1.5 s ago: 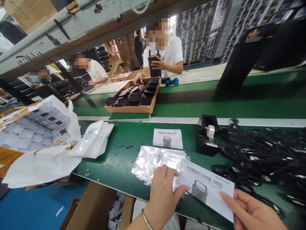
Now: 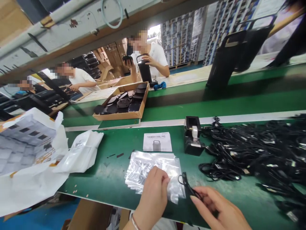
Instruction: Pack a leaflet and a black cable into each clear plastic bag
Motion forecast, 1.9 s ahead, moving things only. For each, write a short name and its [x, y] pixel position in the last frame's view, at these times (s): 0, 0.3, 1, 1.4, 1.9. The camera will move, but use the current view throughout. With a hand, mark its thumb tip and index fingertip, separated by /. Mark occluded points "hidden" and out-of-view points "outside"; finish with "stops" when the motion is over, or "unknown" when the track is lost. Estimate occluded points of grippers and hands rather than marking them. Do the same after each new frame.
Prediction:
coiled black cable: [192, 190] [184, 188] [181, 180] [176, 184] [180, 181]
left hand: [164, 178]/[169, 184] [164, 178]/[168, 185] [158, 178]/[163, 182] [157, 176]/[161, 181] [162, 181]/[163, 182]
right hand: [195, 197]/[193, 194] [188, 188]/[184, 188] [192, 186]/[191, 186] [184, 187]/[185, 192] [190, 186]/[189, 190]

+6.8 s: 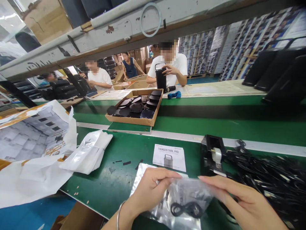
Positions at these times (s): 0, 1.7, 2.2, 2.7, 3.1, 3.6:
white Thunder Trail Pro leaflet: [187, 197] [182, 191] [181, 193] [181, 197] [183, 205] [138, 229]
coiled black cable: [186, 209] [183, 206] [185, 216] [179, 215] [182, 222] outside
clear plastic bag: [189, 199] [183, 196] [182, 198] [182, 201] [185, 208] outside
left hand: [172, 177]/[182, 179] [170, 172]/[167, 181] [169, 174]/[166, 181] [168, 183]/[165, 192] [169, 190]/[165, 199] [123, 205]/[118, 212]
right hand: [209, 186]/[198, 183] [211, 202]/[207, 182] [184, 180]/[195, 183] unknown

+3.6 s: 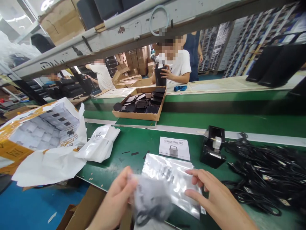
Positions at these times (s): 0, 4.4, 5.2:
coiled black cable: hidden [226, 198] [182, 184]
clear plastic bag: [172, 181] [176, 180] [178, 184]
left hand: [138, 179]/[134, 186] [187, 186]/[192, 190] [181, 166]/[181, 173]
right hand: [188, 188]/[186, 177] [236, 204]/[233, 206] [190, 186]/[188, 184]

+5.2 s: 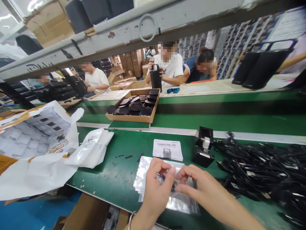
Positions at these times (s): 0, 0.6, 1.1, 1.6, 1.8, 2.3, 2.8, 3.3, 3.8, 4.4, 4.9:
white Thunder Trail Pro leaflet: [162, 181] [167, 186] [169, 179] [168, 169] [166, 167] [174, 171] [175, 177] [177, 174] [175, 174] [177, 174] [172, 172]
coiled black cable: [173, 185] [158, 181] [165, 179] [166, 173] [164, 170] [173, 174] [173, 186] [174, 184] [173, 184] [174, 183] [168, 183]
clear plastic bag: [168, 186] [166, 186] [170, 179] [168, 168] [166, 166] [174, 170] [174, 180] [176, 176] [174, 177] [176, 178] [172, 176]
left hand: [172, 168]/[172, 174] [158, 154]/[160, 158] [167, 159]/[164, 161] [157, 149]/[159, 158] [155, 148]/[155, 155] [163, 166]/[157, 142] [162, 159]/[168, 160] [171, 158]/[167, 165] [168, 158]/[166, 165] [169, 158]/[165, 166] [162, 159]/[159, 167]
right hand: [181, 187]/[179, 185] [173, 169]/[174, 163] [187, 170]/[193, 175] [179, 162]/[179, 156] [179, 161]/[180, 166] [189, 156]/[185, 162] [189, 163]/[183, 160] [204, 155]/[210, 153] [210, 148]/[210, 152] [193, 173]/[196, 184] [172, 172]/[183, 186]

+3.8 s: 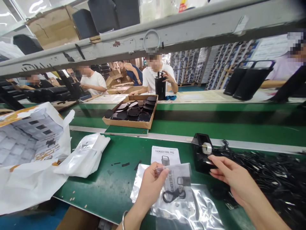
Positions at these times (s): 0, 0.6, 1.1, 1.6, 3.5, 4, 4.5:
white Thunder Trail Pro leaflet: hidden hidden hidden hidden hidden [197, 196] [185, 206]
left hand: [168, 167]/[166, 173] [169, 166]/[165, 175] [163, 168]/[160, 176] outside/[78, 222] [169, 187]/[167, 187] [164, 186]/[167, 195] [174, 198]/[178, 202]
right hand: [210, 156]/[209, 160] [194, 183]/[197, 195] [172, 181]/[184, 197] [185, 188]/[184, 183] unknown

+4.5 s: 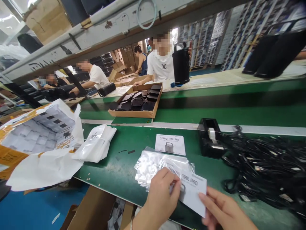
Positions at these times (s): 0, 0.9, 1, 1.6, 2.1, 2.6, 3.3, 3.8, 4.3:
white Thunder Trail Pro leaflet: [186, 188] [162, 173] [163, 173] [162, 174] [158, 175] [161, 178] [148, 155] [179, 173] [181, 163]
coiled black cable: hidden [222, 179] [213, 172] [191, 176] [165, 176] [150, 185] [146, 163] [172, 182] [176, 170]
clear plastic bag: [165, 171] [169, 176] [170, 176] [169, 177] [166, 178] [160, 177] [146, 151] [179, 175] [180, 163]
left hand: [176, 181]/[180, 185] [182, 179]/[186, 183] [182, 176]/[185, 181] [179, 174]/[181, 179] [171, 165]/[173, 172] [147, 152]/[158, 141] [132, 142]/[134, 145] [166, 151]/[169, 156] [162, 149]/[166, 155]
right hand: [194, 193]/[192, 203] [226, 171]/[223, 178] [211, 172]/[209, 175] [189, 174]/[184, 170] [174, 168]/[171, 173] [156, 149]/[158, 158] [186, 169]/[177, 168] [190, 166]/[187, 159] [192, 147]/[190, 149]

